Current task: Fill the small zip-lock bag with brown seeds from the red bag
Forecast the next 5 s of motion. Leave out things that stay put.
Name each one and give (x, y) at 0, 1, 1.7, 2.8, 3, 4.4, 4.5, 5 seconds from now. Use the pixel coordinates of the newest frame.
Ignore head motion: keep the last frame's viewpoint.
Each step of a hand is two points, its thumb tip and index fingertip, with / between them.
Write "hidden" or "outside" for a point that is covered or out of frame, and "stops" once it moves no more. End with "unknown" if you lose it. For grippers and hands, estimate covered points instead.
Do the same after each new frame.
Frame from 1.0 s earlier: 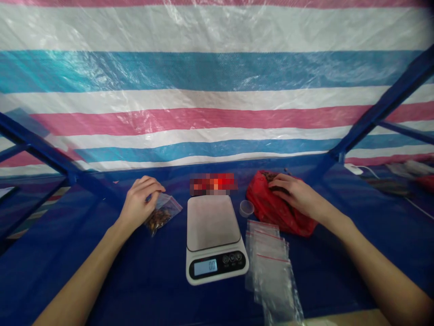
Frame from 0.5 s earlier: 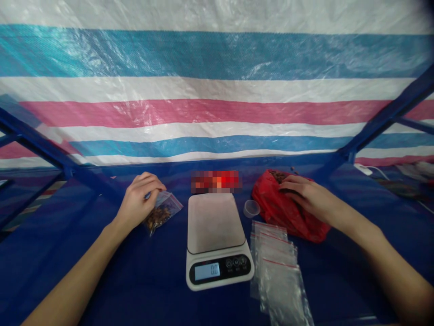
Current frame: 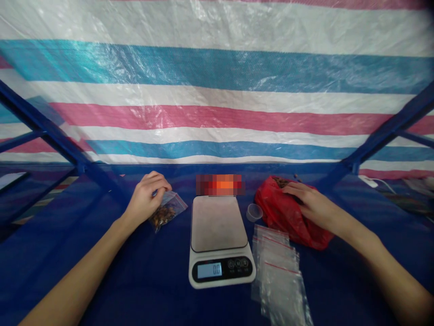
pinch of brown seeds: hidden hidden (295, 183) (250, 203) (253, 199) hidden hidden hidden
left hand: (164, 184)/(171, 192) (165, 188)/(172, 195) (167, 191)/(175, 198) (172, 196)/(179, 204) (172, 197)/(179, 205) (178, 197)/(185, 207) stops
right hand: (291, 201)/(276, 194) (297, 207)/(277, 202) (303, 184)/(291, 184) (255, 206)/(249, 205) (256, 203)/(253, 201) unknown

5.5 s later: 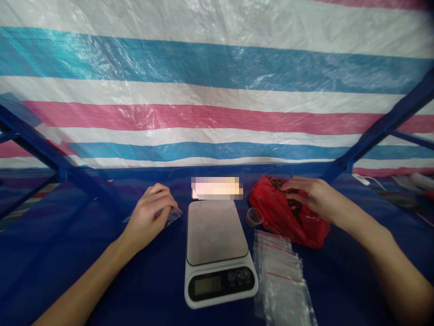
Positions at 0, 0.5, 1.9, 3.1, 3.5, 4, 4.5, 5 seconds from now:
pinch of brown seeds: hidden (264, 198) (245, 211) (249, 215) (248, 213) (256, 210) (263, 208) (270, 205)
right hand: (287, 191)/(279, 195) (273, 199)/(263, 203) (250, 210)/(241, 212) (258, 219)/(247, 221) (259, 215)/(247, 214) (291, 211)/(281, 202) (296, 191)/(285, 197) (275, 205)/(270, 214)

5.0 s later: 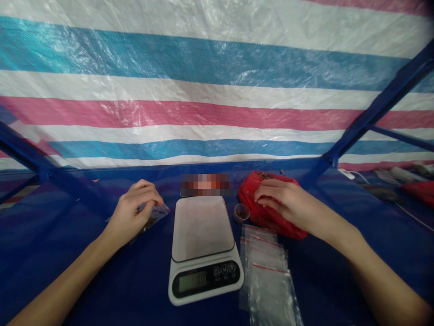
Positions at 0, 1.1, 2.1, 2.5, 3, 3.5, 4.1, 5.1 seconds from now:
pinch of brown seeds: (256, 199) hidden hidden hidden hidden (271, 180) (234, 201) (233, 203)
left hand: (155, 196)/(163, 207) (155, 196)/(163, 208) (156, 196)/(164, 208) (155, 196)/(162, 208) (153, 199)/(163, 211) (157, 204)/(166, 214) stops
right hand: (261, 199)/(256, 207) (263, 226)/(263, 231) (262, 264)/(260, 265) (274, 194)/(272, 199) (269, 199)/(261, 201) (270, 185)/(271, 183) (234, 205)/(234, 205) (234, 206)/(233, 207)

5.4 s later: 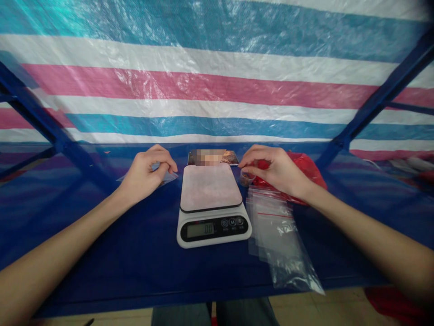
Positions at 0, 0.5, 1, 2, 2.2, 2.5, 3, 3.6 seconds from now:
right hand: (242, 168)/(241, 169) (244, 165)/(243, 166) (244, 174)/(244, 176) (249, 165)/(247, 170) (269, 152)/(268, 158) unknown

